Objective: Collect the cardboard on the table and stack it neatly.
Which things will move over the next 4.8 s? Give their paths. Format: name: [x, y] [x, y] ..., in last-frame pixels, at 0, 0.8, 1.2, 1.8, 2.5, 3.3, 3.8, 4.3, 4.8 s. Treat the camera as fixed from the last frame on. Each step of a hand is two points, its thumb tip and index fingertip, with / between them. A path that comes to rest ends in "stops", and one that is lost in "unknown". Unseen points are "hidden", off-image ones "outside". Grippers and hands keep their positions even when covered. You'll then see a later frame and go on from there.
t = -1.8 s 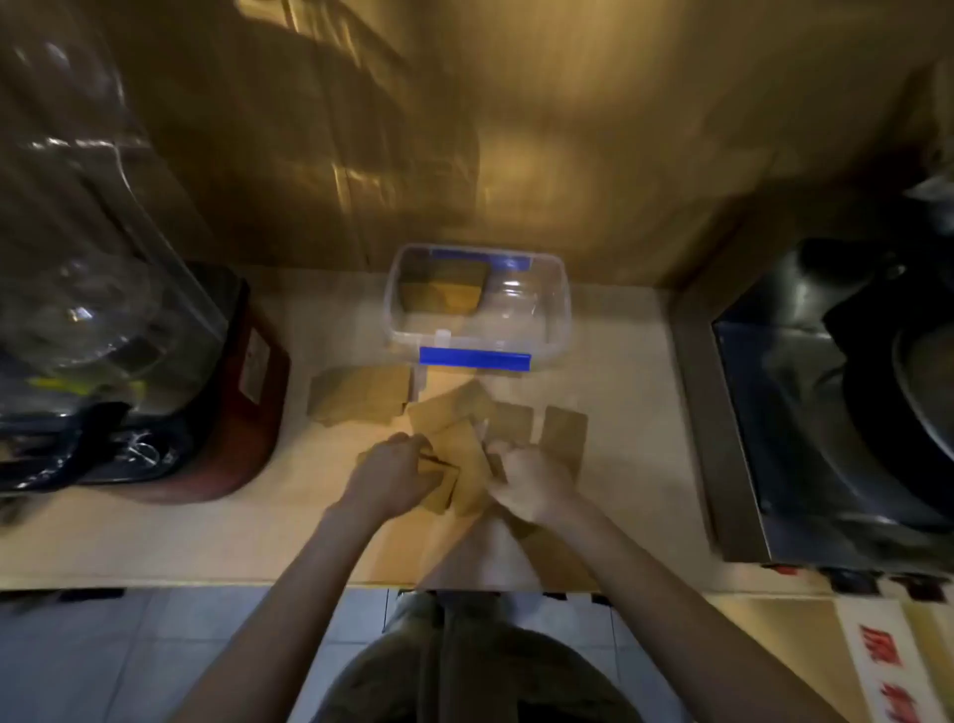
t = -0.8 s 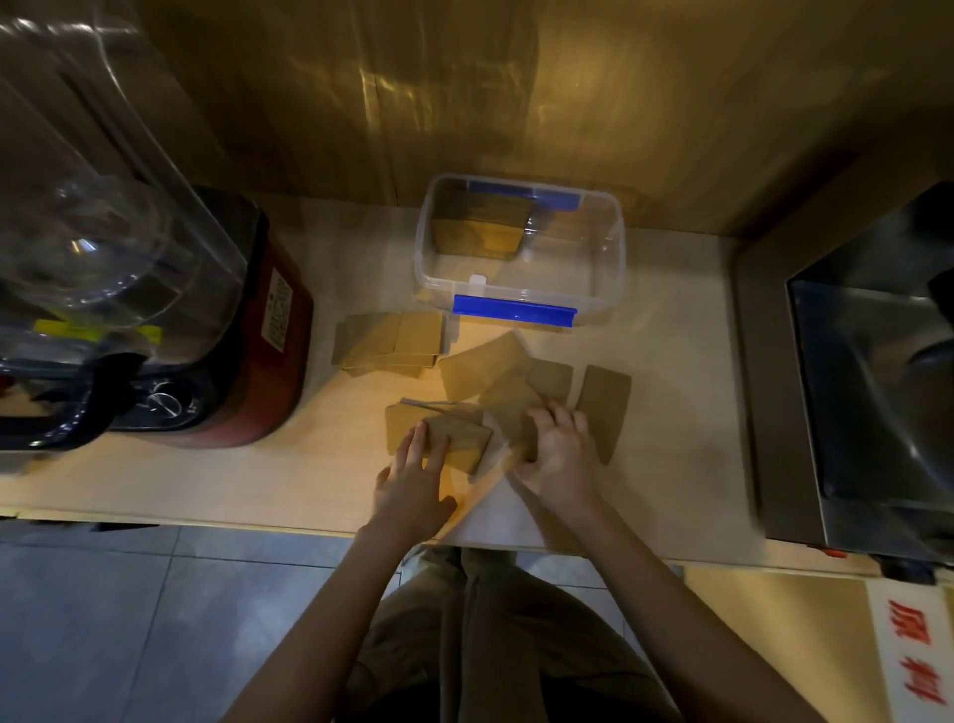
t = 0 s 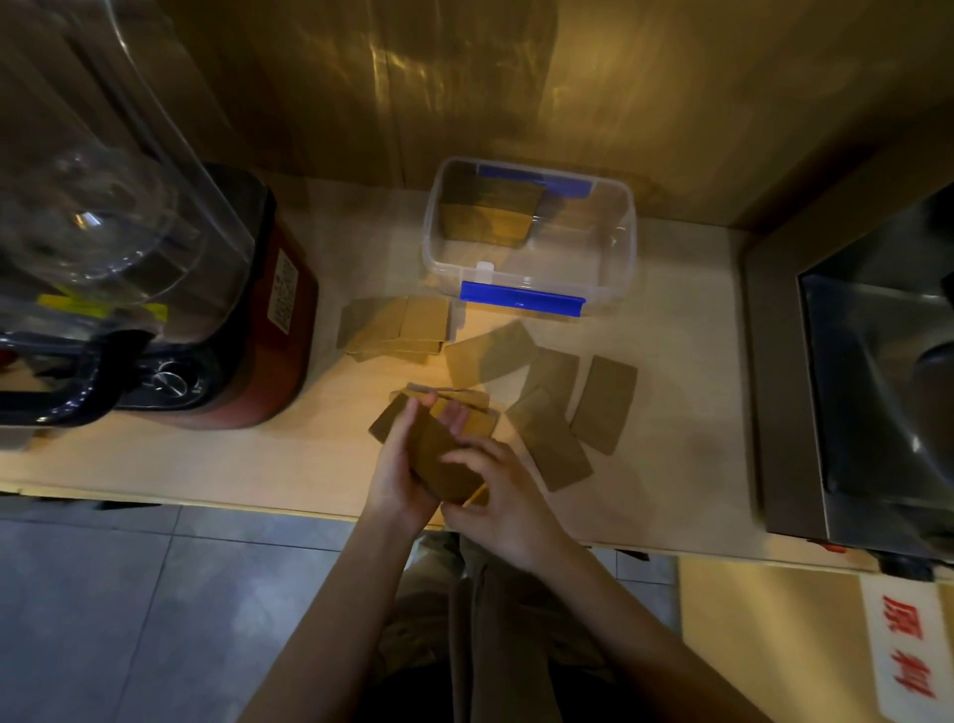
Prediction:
stack of brown cardboard sleeves: [432, 450] [379, 483] [370, 488] [395, 467] [467, 434] [471, 464] [500, 440] stops
small pile of cardboard sleeves: [459, 407] [435, 419] [430, 416] [425, 393] hidden hidden hidden hidden hidden
brown cardboard sleeve: [549, 438] [549, 438] [549, 438] [549, 438] [549, 438] [543, 442] [513, 426] hidden hidden
left hand: [416, 399]/[443, 394] [380, 433]/[396, 431] [366, 440]/[382, 435] [388, 413]/[420, 413] [466, 393]/[493, 396] [475, 410]/[494, 420] [481, 383]/[535, 398] [499, 387]/[524, 399] [503, 391]/[521, 403]
right hand: [440, 506]/[435, 461] [461, 452]/[462, 408] [461, 443]/[463, 401] [442, 443]/[460, 401] [467, 482]/[484, 444] [537, 481]/[560, 447] [495, 475]/[518, 432] [498, 467]/[505, 444] [569, 425]/[609, 400]

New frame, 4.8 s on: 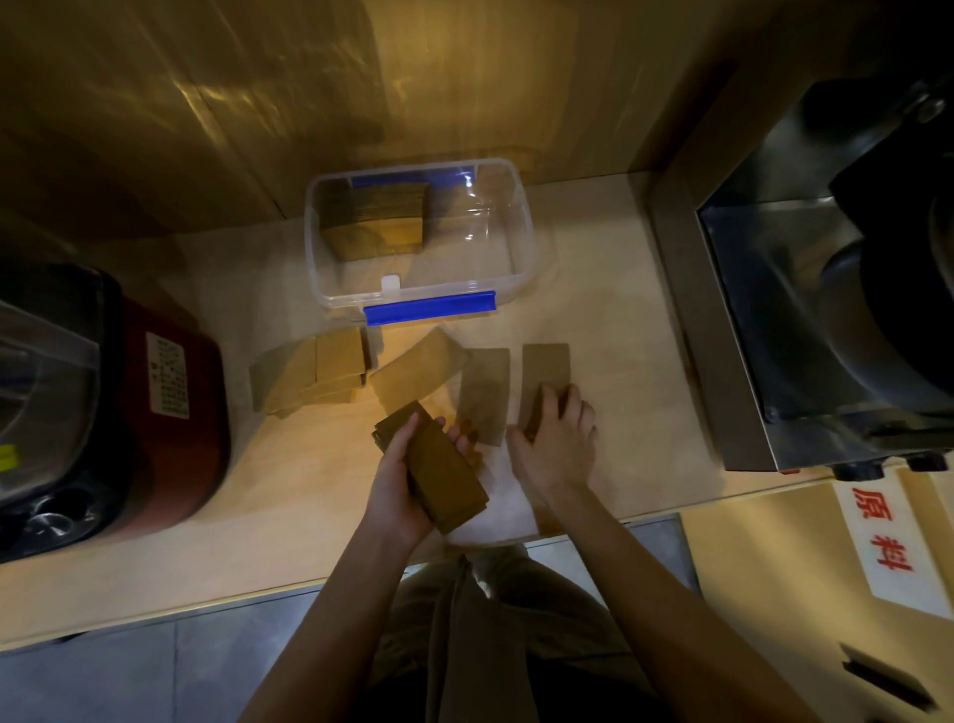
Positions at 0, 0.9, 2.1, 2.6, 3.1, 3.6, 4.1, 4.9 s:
stack of brown cardboard sleeves: [435, 468] [412, 473] [429, 476] [429, 449] [402, 472] [375, 484] [382, 475] [396, 478]
brown cardboard sleeve: [544, 386] [490, 380] [533, 367] hidden hidden hidden hidden hidden
brown cardboard sleeve: [483, 395] [469, 387] [497, 373] hidden hidden hidden hidden hidden
brown cardboard sleeve: [416, 370] [416, 370] [416, 370] [416, 370] [416, 370] [431, 385] [426, 390] hidden
left hand: [426, 416]/[452, 420] [390, 421]/[425, 421] [408, 424]/[445, 421] [392, 405]/[458, 397] [371, 417]/[406, 422] [335, 437]/[375, 433] [339, 433]/[385, 423] [393, 449]/[414, 429]
right hand: [513, 421]/[547, 384] [449, 413]/[506, 385] [493, 416]/[556, 355] [428, 516]/[442, 435] [439, 423]/[436, 416] [449, 386]/[418, 361] [424, 385]/[408, 378] [422, 434]/[428, 431]

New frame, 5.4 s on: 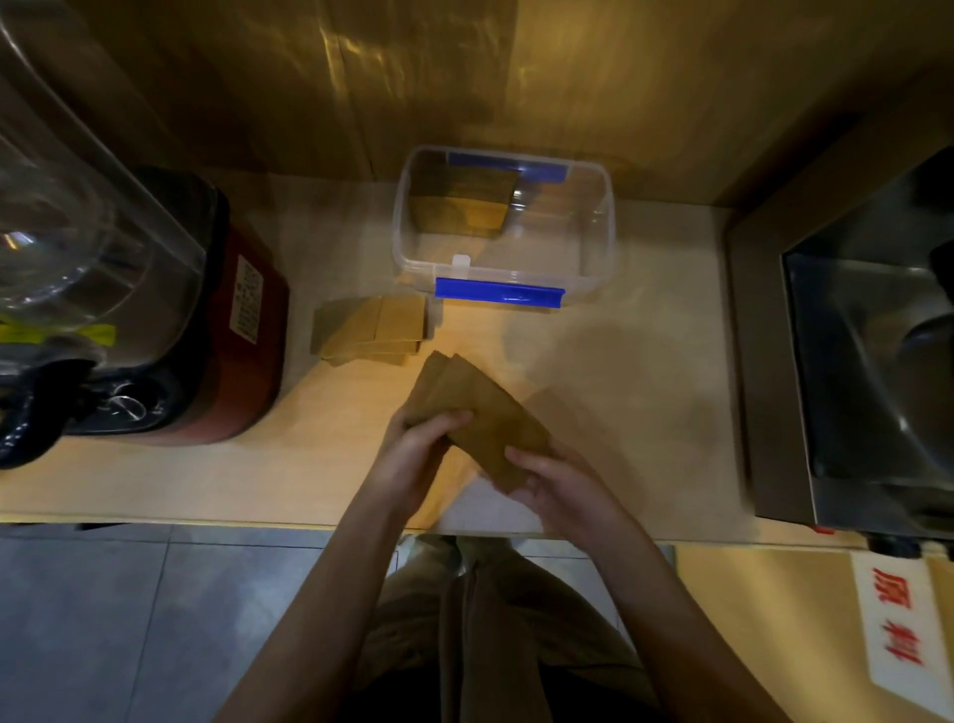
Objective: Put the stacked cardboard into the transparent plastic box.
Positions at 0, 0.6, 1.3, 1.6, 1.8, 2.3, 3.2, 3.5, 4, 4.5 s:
stack of brown cardboard sleeves: [477, 420] [497, 417] [438, 370] [375, 325] [369, 323] [373, 329] [475, 391] [475, 394] [471, 393] [476, 367]
left hand: [469, 419]/[469, 382] [463, 422]/[452, 383] [404, 379]/[394, 361] [335, 326]/[324, 323] [338, 326]/[313, 328] [349, 325]/[320, 329] [452, 415]/[425, 354] [454, 415]/[426, 357] [440, 415]/[416, 362] [438, 381]/[433, 340]
right hand: [505, 450]/[496, 426] [523, 437]/[531, 405] [469, 374]/[472, 350] [410, 329]/[413, 326] [395, 322]/[400, 325] [398, 326]/[398, 321] [495, 421]/[517, 366] [496, 422]/[523, 368] [500, 422]/[520, 368] [508, 394]/[513, 355]

